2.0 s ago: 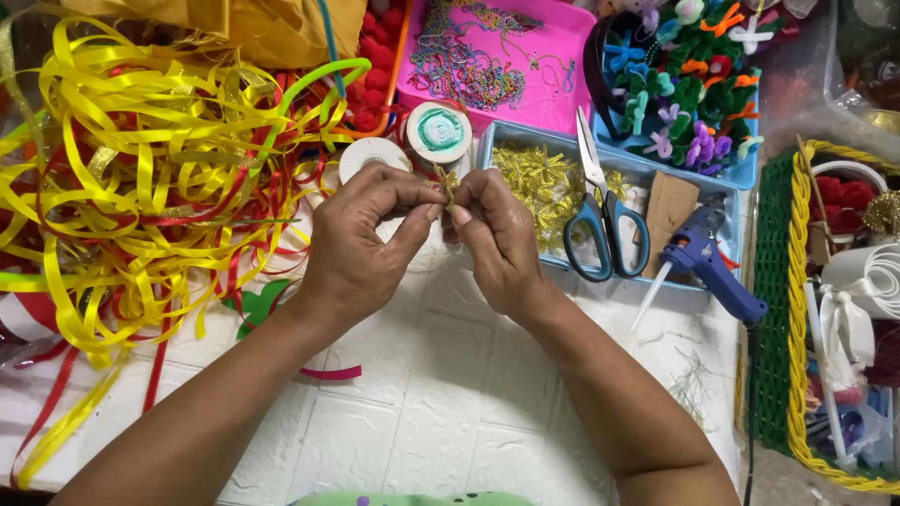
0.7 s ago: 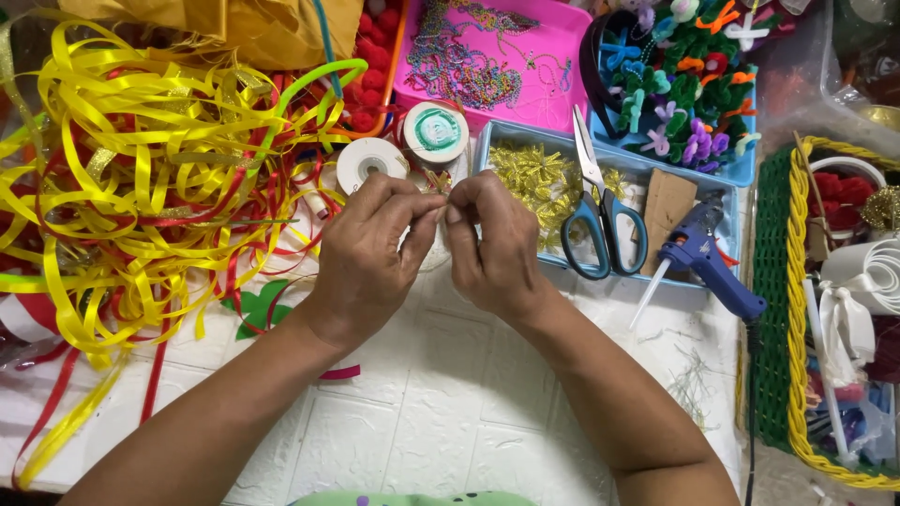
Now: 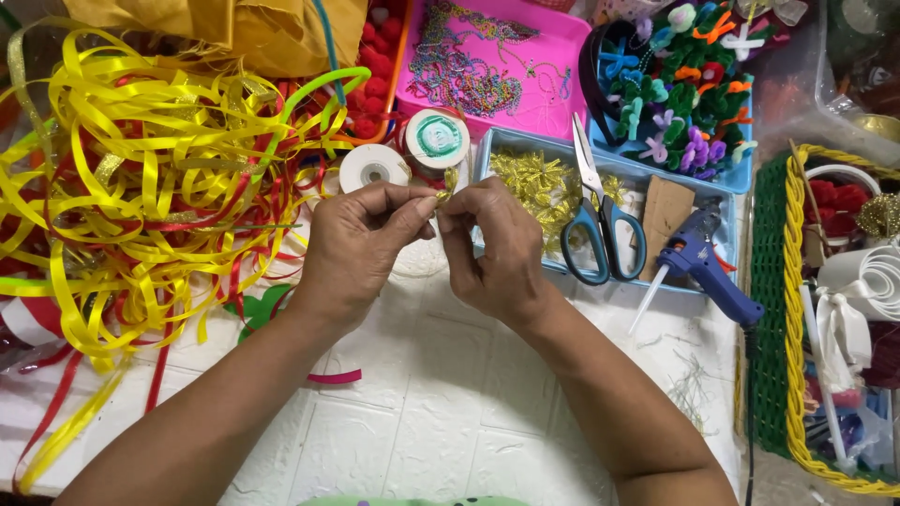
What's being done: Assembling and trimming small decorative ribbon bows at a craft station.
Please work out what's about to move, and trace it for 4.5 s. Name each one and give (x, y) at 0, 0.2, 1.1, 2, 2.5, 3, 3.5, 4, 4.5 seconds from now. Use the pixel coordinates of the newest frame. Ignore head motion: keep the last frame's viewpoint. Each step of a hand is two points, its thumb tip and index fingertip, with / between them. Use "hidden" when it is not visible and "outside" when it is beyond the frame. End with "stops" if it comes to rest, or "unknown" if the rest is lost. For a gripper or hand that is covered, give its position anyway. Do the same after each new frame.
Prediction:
small gold ribbon bow: (446, 187) (448, 186) (448, 199) (433, 193) (440, 193) (446, 192) (424, 207) hidden hidden
left hand: (429, 201)/(436, 197) (431, 197)/(436, 199) (437, 212)/(441, 205) (428, 203)/(436, 202) (437, 209)/(432, 211) (417, 198)/(438, 185) (403, 177)/(414, 164) (430, 202)/(426, 212) (423, 198)/(417, 212)
right hand: (446, 210)/(442, 213) (454, 207)/(451, 207) (456, 213)/(453, 217) (449, 209)/(440, 203) (448, 210)/(440, 212) (455, 202)/(451, 206) (490, 168)/(483, 169) (479, 172)/(475, 176) (471, 176)/(468, 179)

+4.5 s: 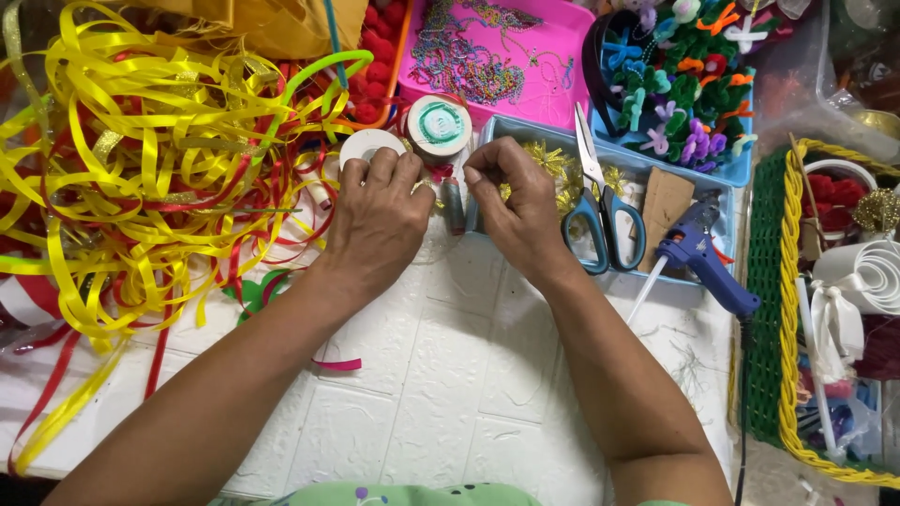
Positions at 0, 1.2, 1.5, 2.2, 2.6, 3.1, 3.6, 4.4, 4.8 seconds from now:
small gold ribbon bow: hidden (450, 183) (439, 181) (440, 189) (434, 181) (428, 180) (427, 180) (449, 192) (441, 178)
left hand: (423, 187)/(417, 201) (456, 203)/(434, 154) (456, 209)/(443, 161) (442, 208)/(432, 195) (432, 189)/(430, 191) (429, 194)/(424, 190) (431, 197)/(424, 184) (431, 199)/(443, 193) (423, 190)/(433, 185)
right hand: (473, 165)/(469, 168) (458, 179)/(450, 179) (459, 182)/(453, 184) (459, 183)/(452, 190) (468, 176)/(453, 186) (437, 197)/(435, 202) (442, 199)/(440, 201) (466, 193)/(454, 206) (482, 171)/(454, 177)

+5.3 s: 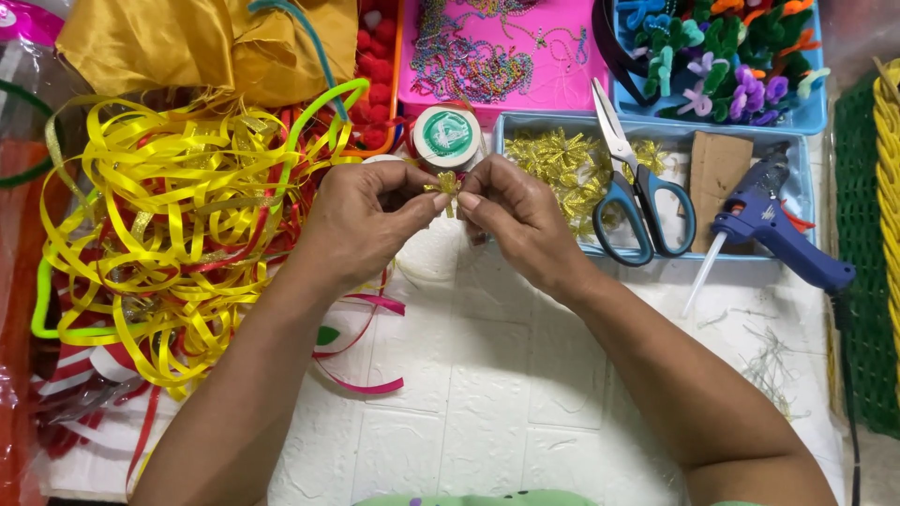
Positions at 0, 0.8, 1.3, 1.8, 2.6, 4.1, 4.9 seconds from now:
small gold ribbon bow: (447, 187) (451, 205) (457, 202) (455, 195) (464, 194) (462, 190) (474, 184)
left hand: (435, 201)/(446, 192) (437, 212)/(451, 204) (448, 215)/(454, 205) (441, 192)/(449, 191) (452, 196)/(457, 196) (448, 179)/(454, 169) (457, 201)/(458, 189)

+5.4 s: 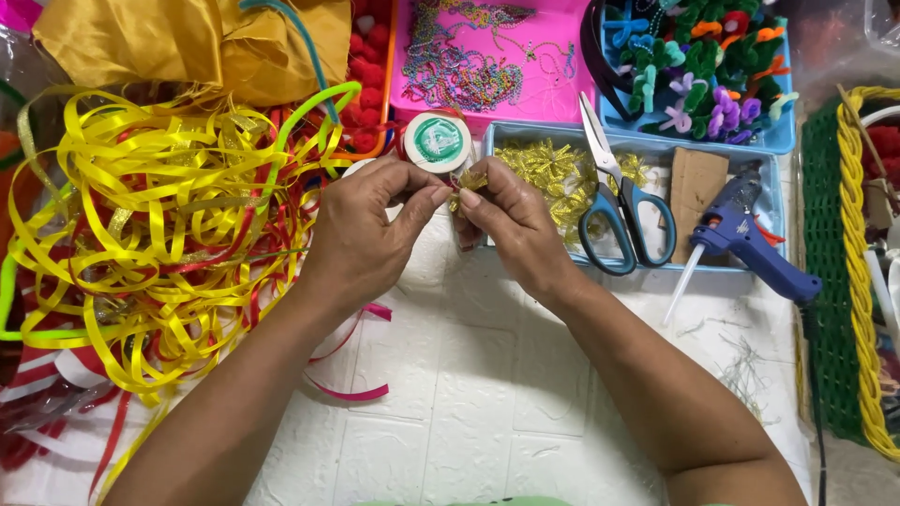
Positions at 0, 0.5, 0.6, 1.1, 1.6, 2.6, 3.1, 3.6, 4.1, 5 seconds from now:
small gold ribbon bow: (464, 191) (466, 190) (465, 192) (465, 191) (465, 192) (460, 195) (456, 183) (444, 180) (442, 179) (455, 187)
left hand: (443, 186)/(447, 191) (437, 189)/(446, 186) (440, 196)/(447, 191) (442, 191)/(451, 189) (439, 197)/(445, 194) (441, 195)/(445, 200) (432, 181)/(432, 186) (435, 186)/(437, 191) (441, 190)/(441, 192) (446, 201)/(435, 172)
right hand: (464, 195)/(451, 201) (469, 192)/(457, 204) (466, 194)/(454, 204) (466, 195)/(455, 207) (466, 194)/(455, 204) (461, 199)/(450, 208) (470, 192)/(470, 174) (471, 198)/(463, 207) (463, 200)/(459, 210) (461, 210)/(460, 219)

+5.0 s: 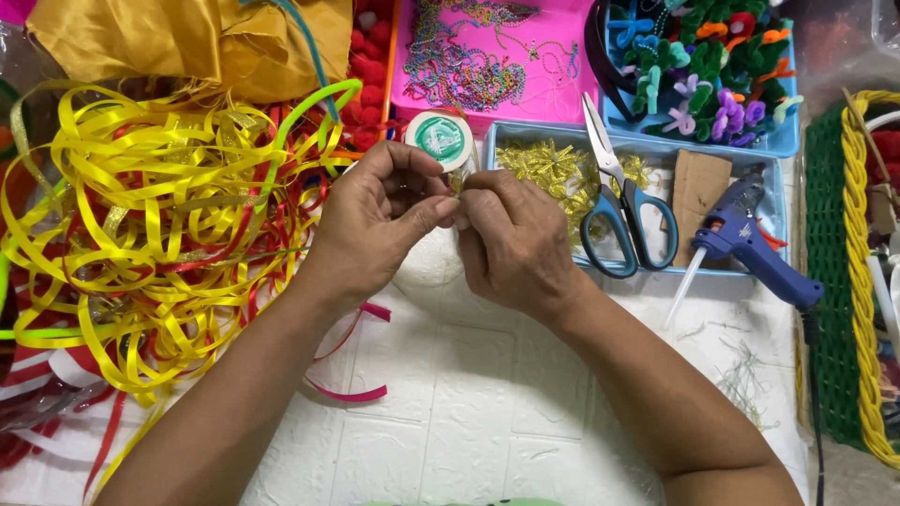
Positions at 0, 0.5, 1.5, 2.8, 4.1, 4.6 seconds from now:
small gold ribbon bow: (457, 187) (447, 199) (463, 191) (457, 206) (457, 189) (448, 187)
left hand: (448, 200)/(437, 171) (436, 186)/(423, 170) (451, 194)/(451, 154) (445, 196)/(454, 199) (452, 202)/(449, 171) (448, 196)/(451, 181)
right hand: (463, 210)/(461, 219) (487, 200)/(464, 202) (467, 199)/(453, 207) (461, 207)/(448, 223) stops

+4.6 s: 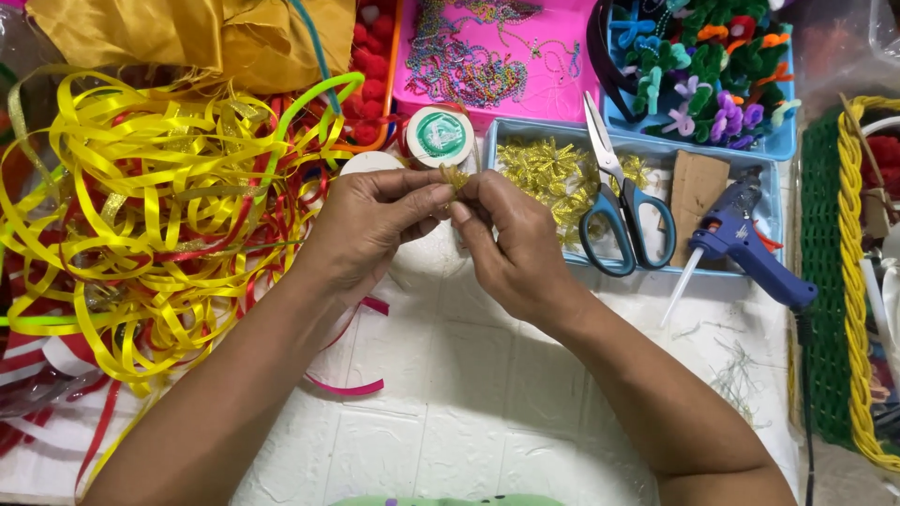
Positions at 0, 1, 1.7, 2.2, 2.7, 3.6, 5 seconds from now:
small gold ribbon bow: (451, 180) (438, 204) (426, 210) (425, 214) (419, 203) (416, 207) (434, 238)
left hand: (450, 190)/(454, 175) (438, 209)/(437, 199) (429, 220)/(426, 211) (426, 213)/(425, 208) (420, 206)/(419, 200) (421, 217)/(416, 208) (428, 245)/(431, 242)
right hand: (462, 202)/(456, 216) (455, 210)/(454, 215) (457, 214)/(448, 211) (447, 225)/(433, 234) (426, 236)/(426, 237) (469, 199)/(458, 206) (440, 190)/(430, 202)

